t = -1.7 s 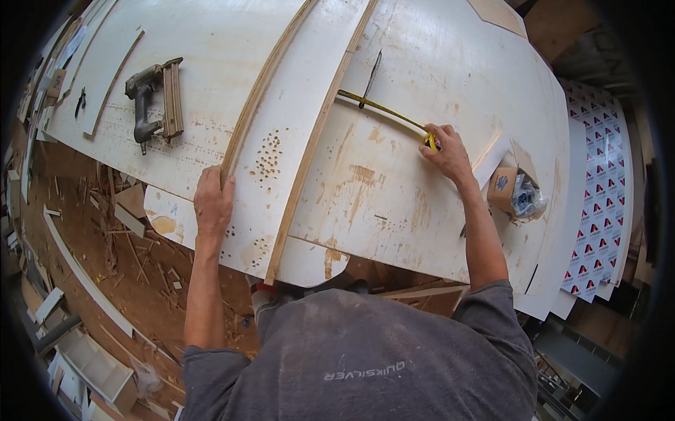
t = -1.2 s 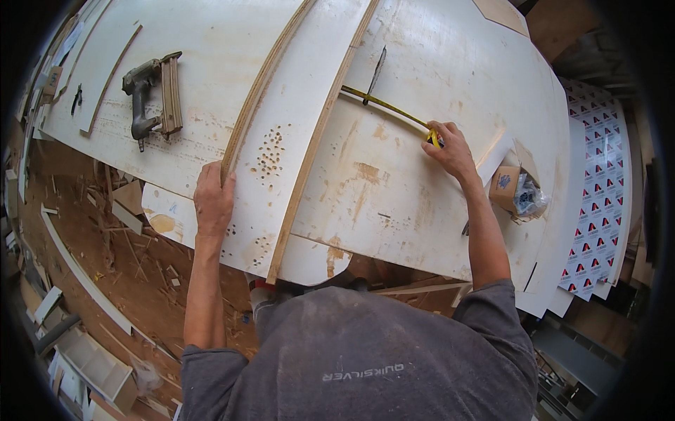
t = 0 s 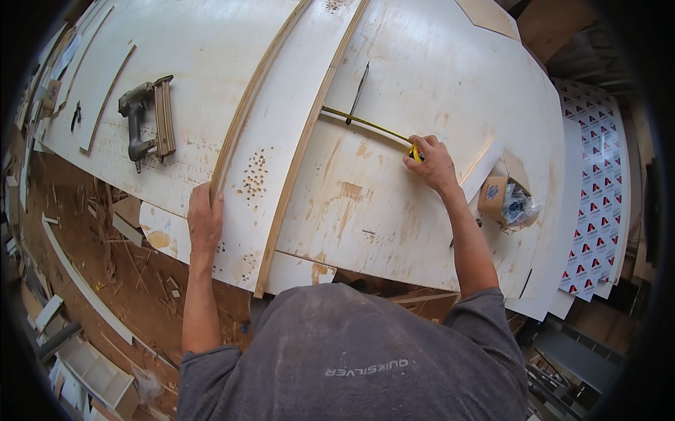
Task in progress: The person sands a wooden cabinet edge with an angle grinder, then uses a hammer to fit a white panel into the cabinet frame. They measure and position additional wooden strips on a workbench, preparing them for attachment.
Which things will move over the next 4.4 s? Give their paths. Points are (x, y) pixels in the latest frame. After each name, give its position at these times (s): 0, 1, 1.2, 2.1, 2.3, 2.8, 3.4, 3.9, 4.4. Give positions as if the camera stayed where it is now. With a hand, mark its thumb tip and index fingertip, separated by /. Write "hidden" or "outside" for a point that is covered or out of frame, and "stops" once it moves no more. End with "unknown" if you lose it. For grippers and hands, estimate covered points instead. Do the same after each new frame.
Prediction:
yellow tape measure: (416, 153) (416, 152) (414, 152) (423, 227) stops
claw hammer with orange and black handle: hidden hidden hidden (467, 252) (468, 252) (310, 233) (258, 213) (311, 50) (327, 11)
left hand: (219, 194)/(212, 184) (220, 195)/(214, 185) (220, 196)/(212, 184) (221, 185)/(211, 165) (222, 182)/(216, 161) (230, 180)/(227, 156) (230, 183)/(226, 160) stops
right hand: (408, 158)/(413, 140) (409, 158)/(413, 139) (407, 159)/(411, 139) (458, 255)/(474, 247) (464, 272)/(474, 268) (310, 276)/(333, 249) (279, 248)/(287, 217) (315, 85)/(338, 64) (335, 33)/(347, 15)

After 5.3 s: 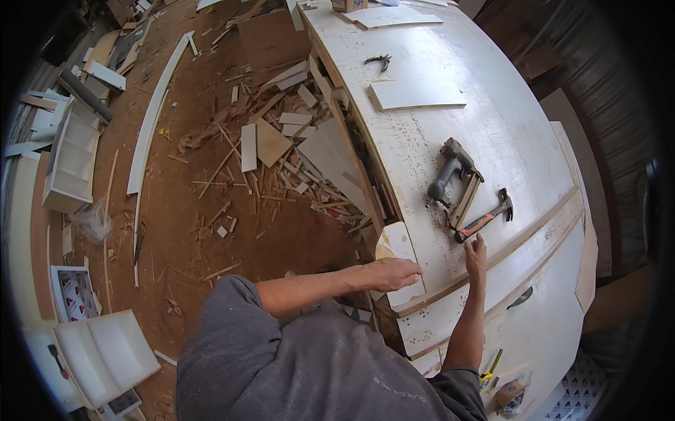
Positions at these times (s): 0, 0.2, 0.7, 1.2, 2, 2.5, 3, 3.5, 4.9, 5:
short white panel: (401, 21) (401, 21) (401, 21) (401, 21) (401, 21) (399, 24) (402, 24) (405, 45) (469, 342) (470, 346)
left hand: (414, 278)/(415, 271) (342, 275)/(344, 269) (273, 246)/(275, 242) (265, 136)/(269, 137) (346, 43)/(341, 33) (367, 37)/(362, 26) (373, 39)/(369, 29) (375, 55)/(378, 59) (425, 327)/(434, 318) (423, 331)/(431, 326)
right hand: (468, 238)/(480, 230) (463, 235)/(478, 225) (464, 239)/(481, 230) (467, 241)/(482, 243) (464, 252)/(479, 259) (439, 276)/(455, 285) (440, 259)/(458, 268) (432, 226)/(445, 236) (437, 361)/(435, 350) (439, 366)/(438, 364)

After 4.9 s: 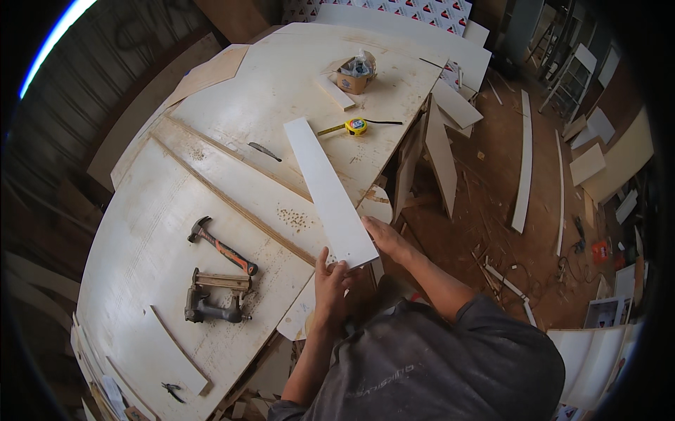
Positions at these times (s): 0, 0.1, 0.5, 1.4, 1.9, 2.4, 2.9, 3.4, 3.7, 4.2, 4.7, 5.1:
yellow tape measure: (356, 127) (356, 127) (350, 129) (431, 170) (438, 196) (406, 172) (423, 189) (417, 179) (406, 168) (395, 171) (312, 252) (273, 270)
short white panel: (329, 193) (331, 190) (345, 156) (340, 138) (340, 138) (340, 138) (340, 138) (340, 138) (347, 139) (327, 144) (187, 294) (190, 354)
left hand: (342, 261)/(329, 249) (346, 259)/(338, 246) (382, 216)/(369, 207) (393, 143)/(396, 149) (346, 157)/(330, 151) (371, 173)/(352, 161) (370, 172)/(353, 160) (369, 173)/(354, 164) (374, 180)/(361, 180) (340, 177)/(342, 181) (234, 326)/(241, 325) (218, 371)/(226, 369)
right hand: (364, 216)/(356, 218) (368, 204)/(367, 199) (355, 139)/(346, 120) (431, 178)/(421, 166) (434, 193)/(429, 195) (395, 168)/(397, 173) (415, 190)/(415, 186) (410, 178)/(408, 175) (401, 161)/(396, 169) (394, 158)/(380, 164) (297, 238)/(292, 234) (269, 263)/(266, 250)

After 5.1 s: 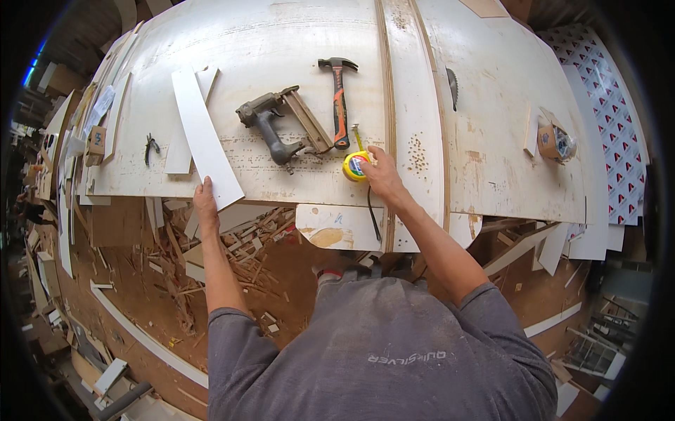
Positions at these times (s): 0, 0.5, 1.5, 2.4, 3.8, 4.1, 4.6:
left hand: (208, 175)/(216, 180) (186, 210)/(175, 209) (291, 338)/(290, 334) (277, 359)/(280, 357) (277, 390)/(281, 388) (274, 401)/(278, 399) (260, 420)/(265, 418)
right hand: (364, 160)/(372, 147) (421, 208)/(423, 189) (418, 335)/(421, 329) (380, 334)/(386, 325) (285, 316)/(287, 312) (247, 329)/(250, 330) (205, 370)/(207, 366)

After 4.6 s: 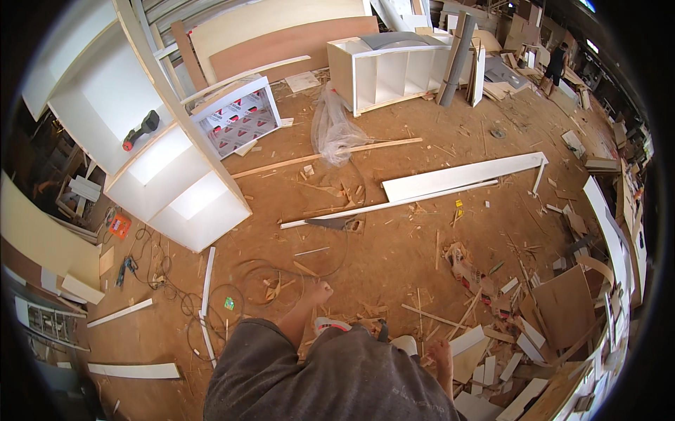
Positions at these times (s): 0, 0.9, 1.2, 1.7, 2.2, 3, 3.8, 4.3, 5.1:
left hand: (332, 290)/(327, 293) (453, 238)/(451, 241) (459, 231)/(455, 233) (493, 196)/(490, 197) (509, 237)/(505, 238) (597, 347)/(598, 344) (593, 370)/(597, 368) (594, 371)/(598, 368) (616, 343)/(611, 352)
right hand: (435, 341)/(433, 338) (508, 293)/(507, 294) (475, 356)/(471, 357) (518, 272)/(515, 276) (535, 328)/(530, 332) (491, 359)/(486, 359) (511, 346)/(505, 347) (515, 339)/(507, 342) (599, 364)/(594, 366)

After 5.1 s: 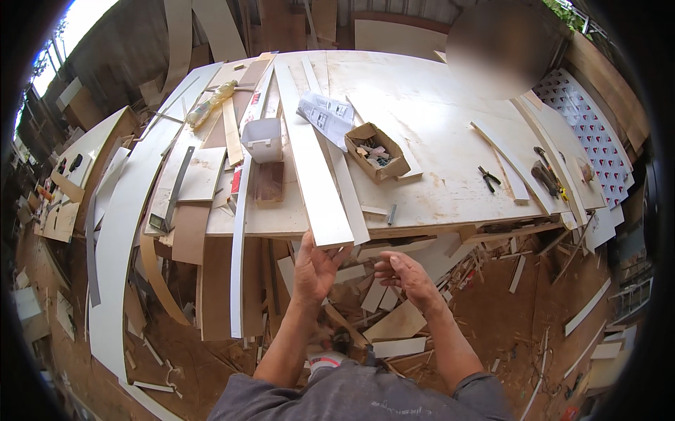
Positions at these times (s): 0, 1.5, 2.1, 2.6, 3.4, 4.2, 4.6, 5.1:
long white board: (306, 153) (613, 328) (609, 259) (616, 212) (615, 208) (608, 209) (605, 215) (607, 241)
left hand: (312, 234)/(324, 223) (609, 301)/(603, 287) (605, 251)/(608, 240) (610, 220)/(604, 213) (605, 228)/(600, 230) (610, 252)/(606, 259) (607, 266)/(603, 274) (597, 284)/(595, 292)
right hand: (392, 258)/(382, 254) (547, 374)/(553, 362) (564, 354)/(566, 353) (550, 365)/(547, 367) (595, 251)/(591, 250) (575, 211)/(572, 212) (594, 217)/(589, 216) (586, 224)/(580, 216)

